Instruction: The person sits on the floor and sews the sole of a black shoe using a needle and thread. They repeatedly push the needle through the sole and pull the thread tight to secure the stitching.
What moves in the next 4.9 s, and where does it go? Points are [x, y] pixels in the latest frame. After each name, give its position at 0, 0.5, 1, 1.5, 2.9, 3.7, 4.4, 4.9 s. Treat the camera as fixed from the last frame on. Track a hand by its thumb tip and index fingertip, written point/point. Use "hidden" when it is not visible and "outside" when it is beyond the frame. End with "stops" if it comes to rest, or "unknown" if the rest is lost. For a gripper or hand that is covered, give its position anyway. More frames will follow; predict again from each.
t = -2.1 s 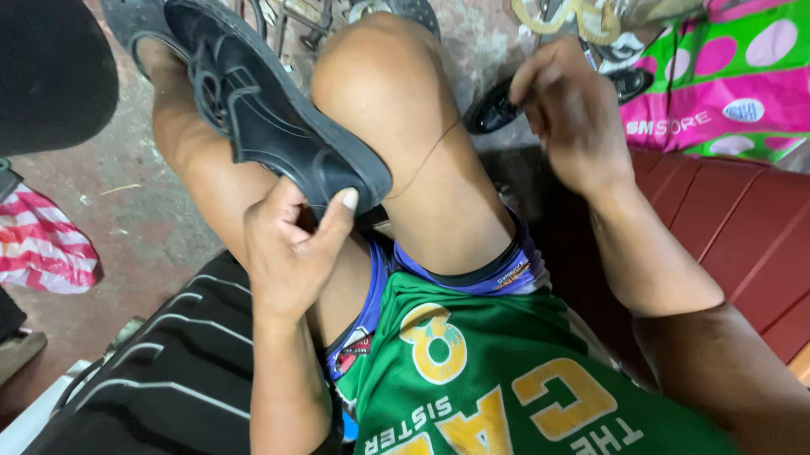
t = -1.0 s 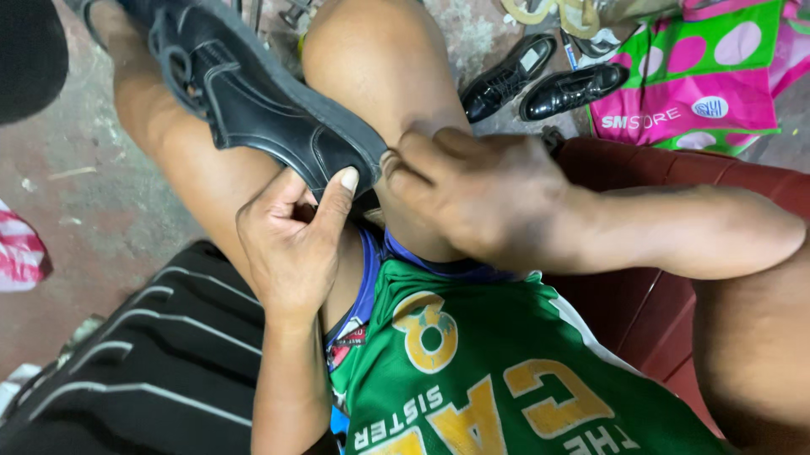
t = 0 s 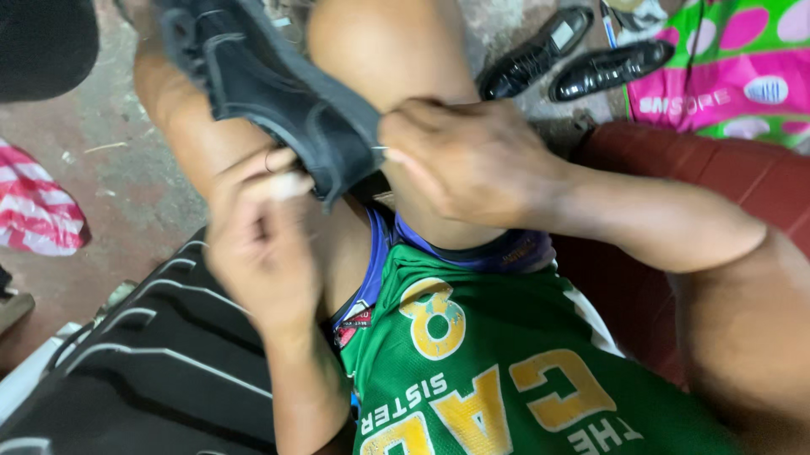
black lace-up shoe with gray sole: [272, 86] [285, 110] [295, 101] [293, 112] [294, 92] [296, 89] [279, 90] [286, 84]
sewing awl with wooden handle: [390, 150] [435, 152] [444, 149] [413, 159] [463, 167] [412, 195] [408, 189] [423, 191]
thin dark thread: [268, 162] [218, 199] [242, 153] hidden [420, 178] [387, 173] stops
left hand: [289, 181]/[288, 173] [344, 196]/[339, 167] [287, 175]/[303, 167] [345, 187]/[341, 198] [403, 193]/[394, 183] [261, 192]/[247, 170] [202, 194]/[206, 176] [218, 195]/[224, 179]
right hand: [396, 161]/[398, 145] [420, 155]/[427, 145] [423, 153]/[427, 146] [431, 173]/[423, 165] [432, 200]/[487, 163] [405, 184]/[401, 170] [390, 163]/[383, 150] [394, 159]/[385, 139]

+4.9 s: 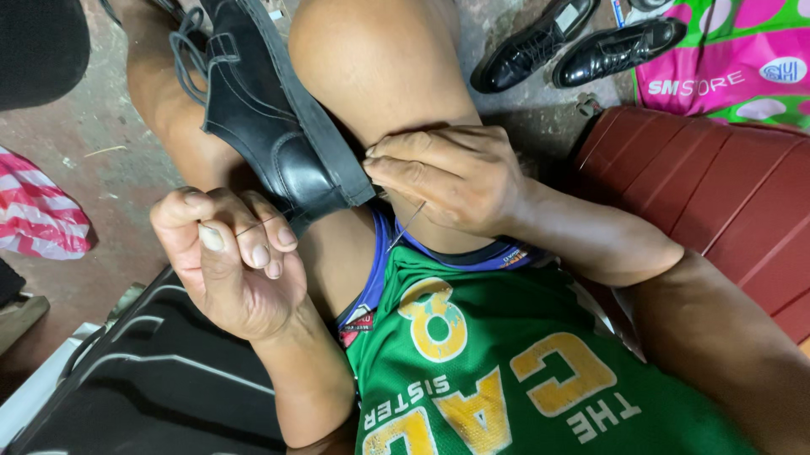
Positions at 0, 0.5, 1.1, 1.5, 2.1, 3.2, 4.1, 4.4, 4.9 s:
black lace-up shoe with gray sole: [268, 114] [273, 119] [266, 123] [263, 137] [268, 136] [271, 122] [255, 162] [252, 147] [298, 120]
sewing awl with wooden handle: [415, 212] [435, 190] [404, 229] [412, 197] [377, 241] [382, 259] hidden hidden [449, 182]
thin dark thread: [378, 195] [388, 200] hidden hidden [231, 238] hidden [407, 251] [405, 242] [404, 187]
left hand: [207, 231]/[213, 213] [220, 234]/[228, 218] [226, 233]/[239, 219] [165, 250]/[169, 228] [141, 259]/[156, 238] [411, 233]/[320, 190] [413, 251]/[296, 155] [415, 242]/[291, 145] [276, 195]/[269, 181]
right hand: [385, 179]/[374, 162] [408, 188]/[405, 186] [392, 199]/[386, 185] [363, 203]/[346, 163] [355, 205]/[332, 188] [376, 227]/[373, 215] outside [439, 205]/[406, 188] [408, 237]/[391, 145]

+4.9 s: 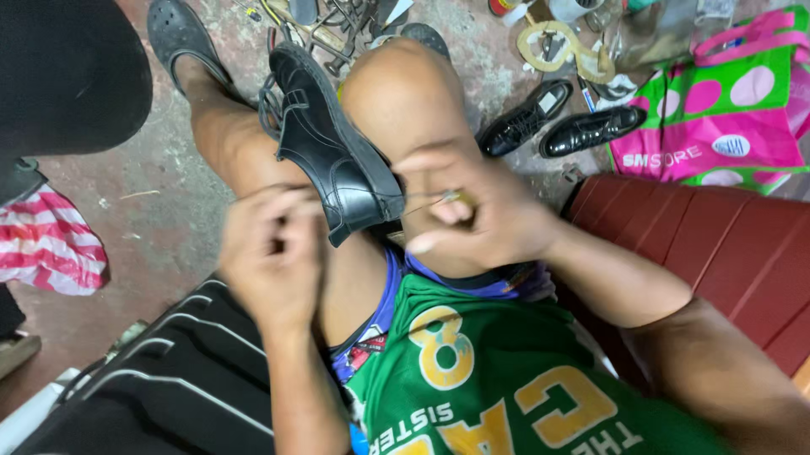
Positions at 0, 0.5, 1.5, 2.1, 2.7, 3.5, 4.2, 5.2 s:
black lace-up shoe with gray sole: [327, 145] [325, 144] [324, 161] [315, 158] [316, 161] [319, 158] [308, 161] [290, 134]
sewing awl with wooden handle: [449, 197] [437, 191] [457, 201] [499, 190] [555, 176] [486, 190] [418, 191] [387, 191]
thin dark thread: [411, 202] [331, 214] [248, 211] [253, 206] [460, 199] [421, 197] [272, 222] [387, 199]
left hand: [300, 208]/[297, 194] [297, 232]/[281, 262] [359, 219]/[355, 222] [371, 219]/[355, 220] [354, 218]/[352, 217] [349, 217]/[351, 217] [346, 223]/[352, 221] [347, 194]/[339, 180]
right hand: [414, 245]/[402, 167] [396, 227]/[389, 170] [448, 246]/[421, 142] [393, 219]/[395, 204] [522, 201]/[516, 190] [446, 195]/[462, 196] [378, 186]/[397, 196] [424, 199]/[392, 179]

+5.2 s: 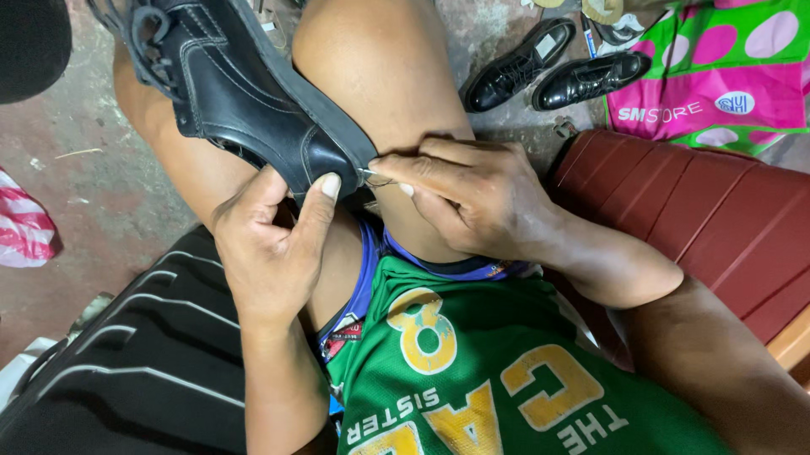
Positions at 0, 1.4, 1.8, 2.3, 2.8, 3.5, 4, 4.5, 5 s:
black lace-up shoe with gray sole: [253, 99] [260, 104] [269, 91] [277, 95] [291, 75] [274, 106] [271, 95] [271, 109] [285, 108]
sewing awl with wooden handle: [377, 173] [384, 175] [392, 181] hidden hidden hidden [409, 170] [396, 180] [517, 127]
thin dark thread: [377, 183] hidden hidden hidden hidden hidden hidden [395, 190] [424, 158]
left hand: [329, 175]/[319, 157] [348, 186]/[332, 183] [285, 210]/[289, 215] [339, 193]/[333, 196] [267, 235]/[265, 229] [338, 192]/[339, 213] [335, 189]/[341, 205] [321, 196]/[325, 213] [312, 181]/[312, 163]
right hand: [421, 183]/[384, 160] [399, 187]/[405, 171] [396, 190]/[401, 168] [410, 191]/[416, 170] [425, 196]/[422, 172] [432, 194]/[426, 170] [419, 183]/[432, 163] [408, 181]/[409, 167] [453, 145]/[514, 128]

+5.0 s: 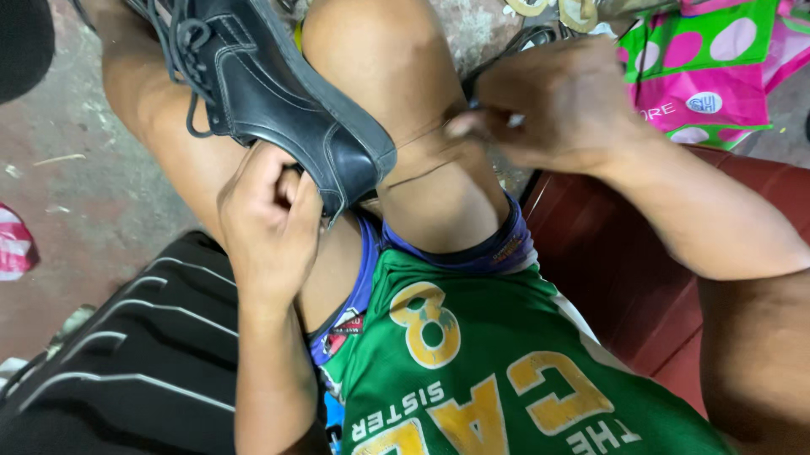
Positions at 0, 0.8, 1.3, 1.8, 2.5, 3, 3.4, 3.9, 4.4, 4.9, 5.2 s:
black lace-up shoe with gray sole: [281, 101] [298, 54] [278, 94] [291, 104] [261, 118] [266, 90] [270, 91] [287, 103] [294, 122] [299, 131] [301, 128]
sewing awl with wooden handle: [513, 120] [457, 174] [422, 208] [451, 206] [507, 201] [493, 186] [480, 173] [464, 156] [448, 173] [439, 187] [444, 180]
thin dark thread: [420, 152] [402, 181] [388, 203] [396, 203] [411, 203] [389, 212] [404, 222] [401, 170] [310, 195] [256, 210] [254, 217]
left hand: [308, 176]/[309, 157] [347, 151]/[337, 150] [248, 139]/[235, 137] [164, 73]/[178, 71] [378, 211]/[325, 106] [412, 220]/[292, 105] [421, 223]/[285, 97] [284, 174]/[252, 146] [353, 219]/[342, 220] [211, 243]/[202, 288] [186, 244]/[167, 273]
right hand: [449, 138]/[510, 121] [415, 238]/[437, 180] [370, 233]/[413, 205] [409, 208]/[384, 170] [446, 220]/[453, 211] [376, 163]/[393, 146] [510, 47]/[503, 39] [440, 173]/[399, 130] [399, 228]/[389, 161] [388, 224]/[387, 168] [393, 220]/[393, 163]

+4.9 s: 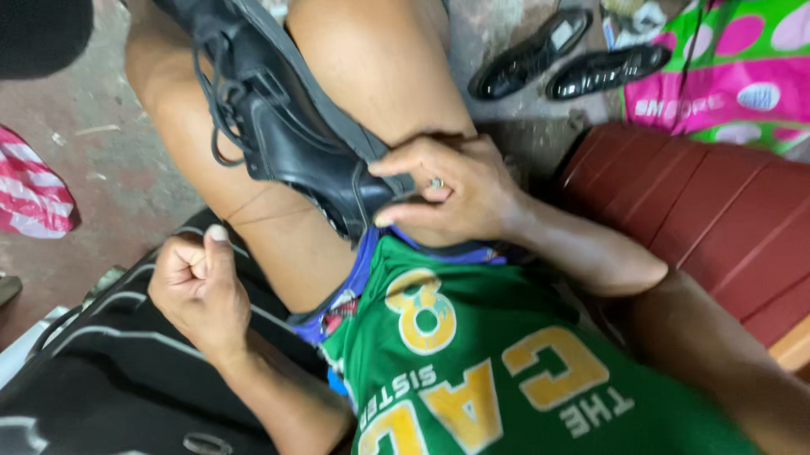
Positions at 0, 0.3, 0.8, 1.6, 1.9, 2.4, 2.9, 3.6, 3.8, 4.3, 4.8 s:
black lace-up shoe with gray sole: [294, 126] [297, 123] [286, 107] [283, 132] [281, 132] [265, 132] [283, 127] [288, 132] [289, 130] [287, 142] [294, 137]
sewing awl with wooden handle: [435, 183] [441, 176] [435, 183] [439, 152] [386, 170] [466, 144] [402, 185] [406, 197] [407, 222] [448, 186] [415, 240]
thin dark thread: [259, 202] [256, 209] hidden hidden hidden hidden hidden [240, 207] [240, 207] [240, 209] [239, 201]
left hand: [215, 233]/[206, 277] [190, 235]/[171, 262] [336, 211]/[315, 183] [346, 229]/[339, 230] [350, 222]/[341, 220] [338, 225]/[329, 233] [339, 211]/[333, 220] [344, 215]/[333, 223] [338, 205]/[329, 210] [338, 216]/[331, 219] [330, 214]/[321, 222]
right hand: [384, 220]/[381, 164] [390, 215]/[389, 158] [390, 221]/[387, 163] [439, 158]/[395, 122] [387, 157]/[365, 134] [438, 164]/[443, 159] [394, 149]/[373, 141] [421, 170]/[395, 162] [410, 178]/[407, 158] [418, 196]/[399, 180] [409, 195]/[425, 181]

